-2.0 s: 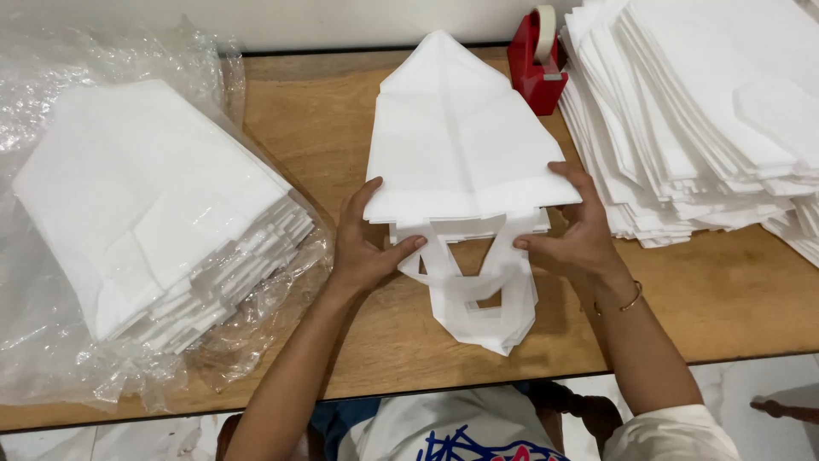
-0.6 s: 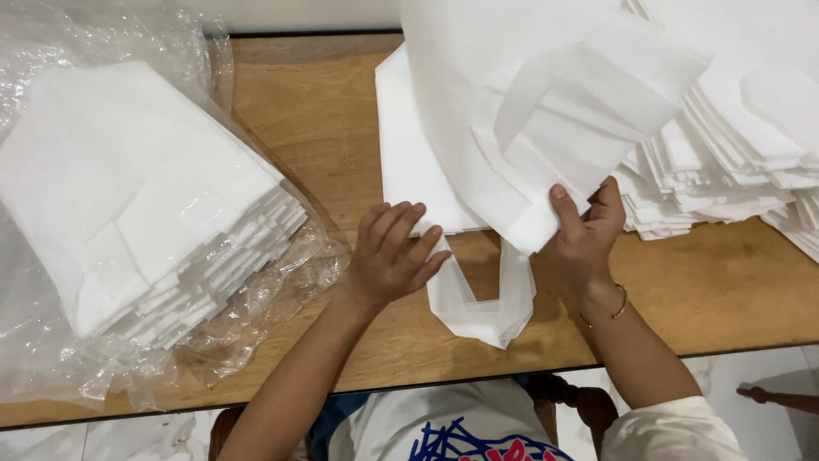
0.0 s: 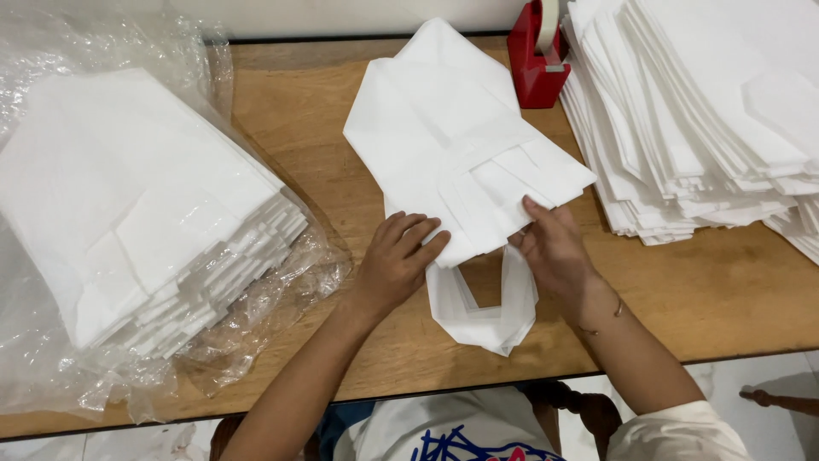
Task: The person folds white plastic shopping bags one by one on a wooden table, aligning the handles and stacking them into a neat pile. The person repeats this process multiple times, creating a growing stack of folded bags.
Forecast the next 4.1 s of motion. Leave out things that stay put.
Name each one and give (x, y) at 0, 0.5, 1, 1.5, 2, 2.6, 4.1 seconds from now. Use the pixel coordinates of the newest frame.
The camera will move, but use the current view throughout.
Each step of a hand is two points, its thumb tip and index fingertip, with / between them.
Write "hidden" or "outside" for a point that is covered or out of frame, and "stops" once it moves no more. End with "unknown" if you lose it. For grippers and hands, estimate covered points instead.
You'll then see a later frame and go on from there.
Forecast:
white tote bag bunch: (454, 156) (438, 154) (415, 157) (405, 162) (420, 172) (418, 202) (409, 165)
left hand: (432, 244)/(453, 233) (426, 243)/(440, 229) (442, 250)/(449, 239) (434, 237)/(442, 208) (405, 216)/(442, 150) (403, 205)/(389, 200) (369, 186)/(348, 165)
right hand: (522, 195)/(524, 171) (525, 205)/(542, 164) (454, 282)/(458, 227) (492, 244)/(487, 228) (524, 235)/(528, 227) (552, 225)/(557, 245) (560, 221)/(556, 206)

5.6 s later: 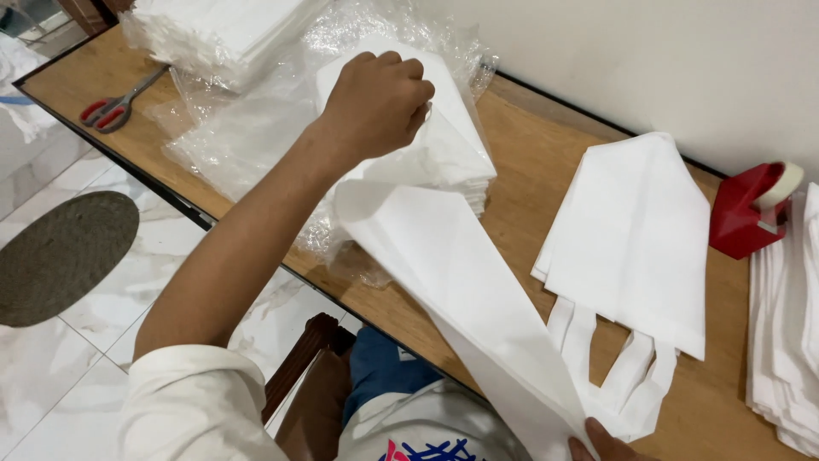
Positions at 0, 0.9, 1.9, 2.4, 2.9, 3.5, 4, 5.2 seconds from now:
white tote bag bunch: (467, 301) (410, 243) (431, 261) (431, 246) (412, 236) (429, 274) (433, 282) (431, 237)
left hand: (418, 100)/(405, 111) (430, 156)/(421, 162) (452, 162)/(451, 166) (334, 229)/(340, 195) (330, 216)/(352, 220) (343, 232)/(362, 222) (327, 226)/(338, 191) (339, 257)/(354, 251)
right hand: (586, 405)/(594, 390) (437, 382)/(429, 364) (491, 411)/(471, 391) (500, 413)/(483, 386) (456, 372)/(444, 361) (474, 272)/(472, 258) (497, 267)/(488, 257) (502, 230)/(508, 236)

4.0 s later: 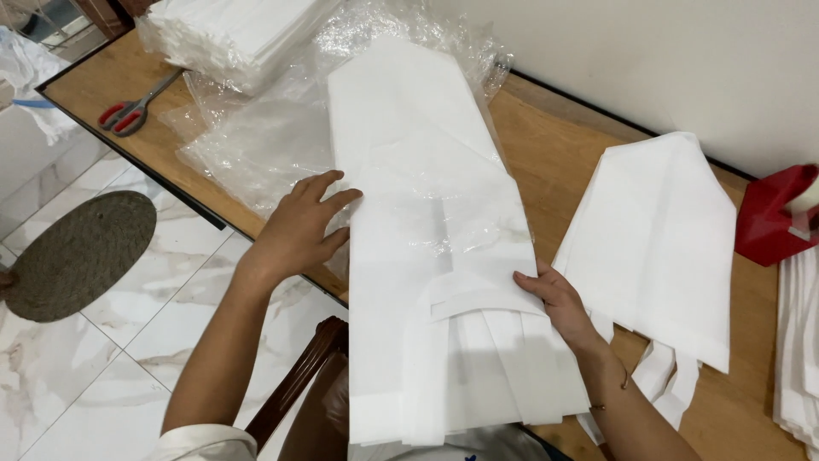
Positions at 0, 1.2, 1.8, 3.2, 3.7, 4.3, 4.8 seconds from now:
white tote bag bunch: (450, 288) (447, 241) (445, 219) (451, 243) (443, 220) (432, 186) (424, 156)
left hand: (344, 231)/(355, 195) (355, 262)/(371, 256) (376, 265)/(383, 264) (413, 197)/(419, 193) (427, 200)/(432, 195) (427, 290)/(439, 281) (425, 252)/(433, 243)
right hand: (516, 273)/(506, 262) (521, 235)/(527, 241) (536, 241)/(529, 219) (525, 279)/(513, 254) (513, 265)/(515, 249) (521, 248)/(524, 240) (499, 245)/(503, 235)

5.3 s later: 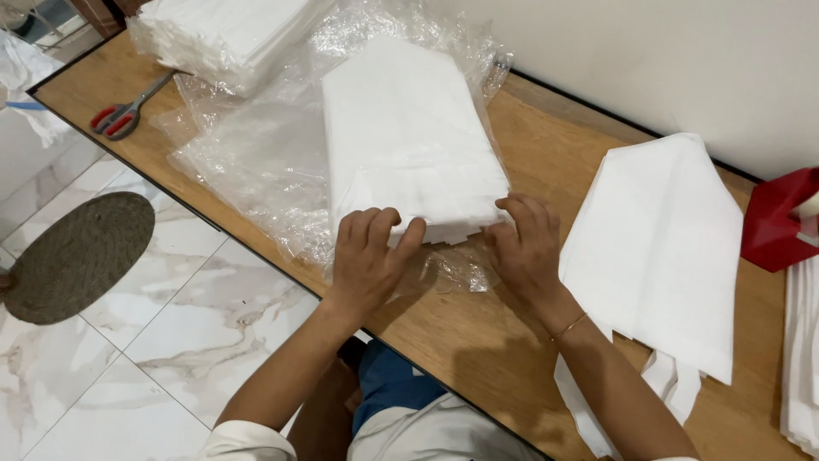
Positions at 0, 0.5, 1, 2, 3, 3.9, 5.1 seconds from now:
white tote bag bunch: (409, 141) (405, 126) (408, 124) (408, 133) stops
white tote bag bunch: (659, 250) (659, 250) (659, 250) (659, 250) (659, 250) (680, 246) (692, 243)
left hand: (407, 226)/(419, 222) (392, 192)/(411, 165) (405, 211)/(412, 184) (441, 243)/(443, 238) (439, 262)/(443, 249) (617, 274)/(606, 238) (610, 294)/(607, 245)
right hand: (481, 220)/(495, 225) (484, 194)/(500, 175) (474, 211)/(495, 198) (414, 276)/(409, 233) (442, 259)/(457, 203) (726, 330)/(743, 329) (780, 333)/(771, 323)

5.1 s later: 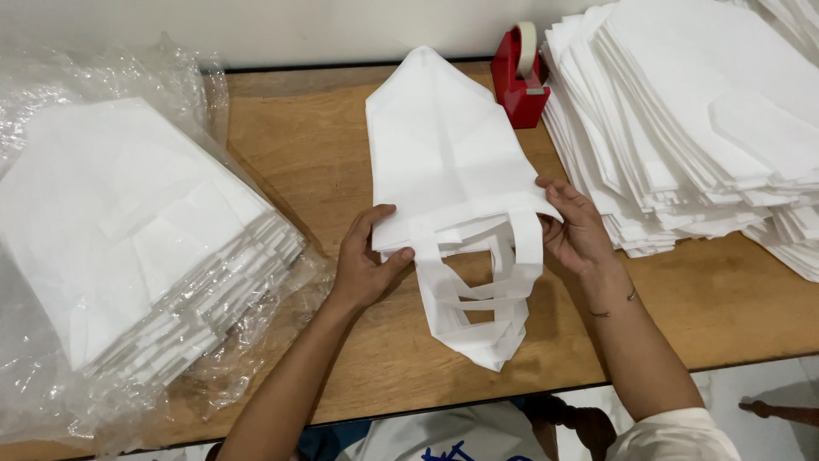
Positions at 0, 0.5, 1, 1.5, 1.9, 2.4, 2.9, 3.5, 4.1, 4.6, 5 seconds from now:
white tote bag bunch: (448, 160) (429, 168) (434, 175) (433, 174) (473, 169) (430, 184) (425, 186) (418, 191) (408, 185) (412, 224) (377, 252)
left hand: (415, 249)/(391, 204) (430, 262)/(397, 219) (428, 267)/(391, 224) (411, 244)/(402, 234) (437, 258)/(404, 237) (452, 265)/(475, 252) (422, 271)/(455, 249) (443, 257)/(457, 238) (456, 228)/(459, 201) (339, 174)/(346, 186) (252, 346)/(204, 277)
right hand: (550, 188)/(543, 182) (501, 241)/(526, 200) (521, 234)/(531, 210) (515, 235)/(515, 226) (529, 222)/(530, 215) (474, 246)/(484, 223) (530, 197)/(519, 198) (494, 249)/(495, 210) (506, 244)/(498, 225) (546, 252)/(550, 220) (536, 286)/(543, 270)

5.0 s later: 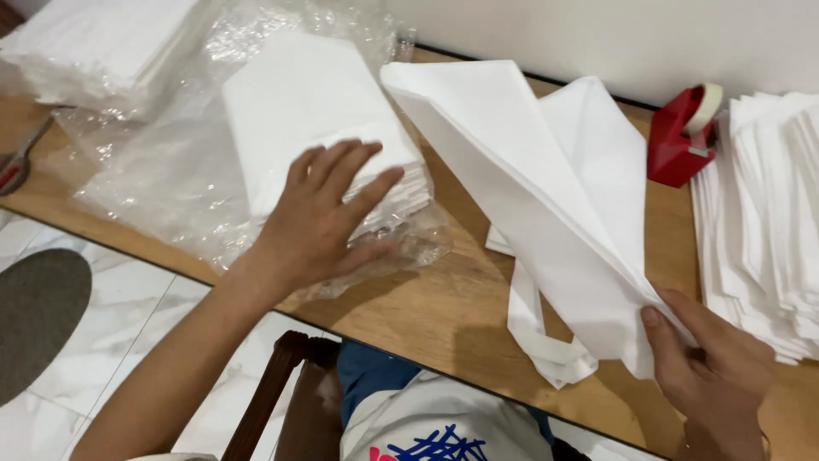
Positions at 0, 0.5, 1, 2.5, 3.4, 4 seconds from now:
white tote bag bunch: (537, 211) (514, 257) (414, 281) (371, 257) (382, 268) (401, 288)
left hand: (400, 246)/(401, 175) (325, 139)/(316, 145) (344, 143)/(331, 159) (332, 270)/(315, 238) (297, 279)/(294, 264) (262, 258)/(244, 226)
right hand: (653, 308)/(668, 295) (688, 412)/(681, 376) (510, 419)/(510, 397) (441, 351)/(446, 333) (476, 275)/(465, 246) (461, 268)/(451, 239)

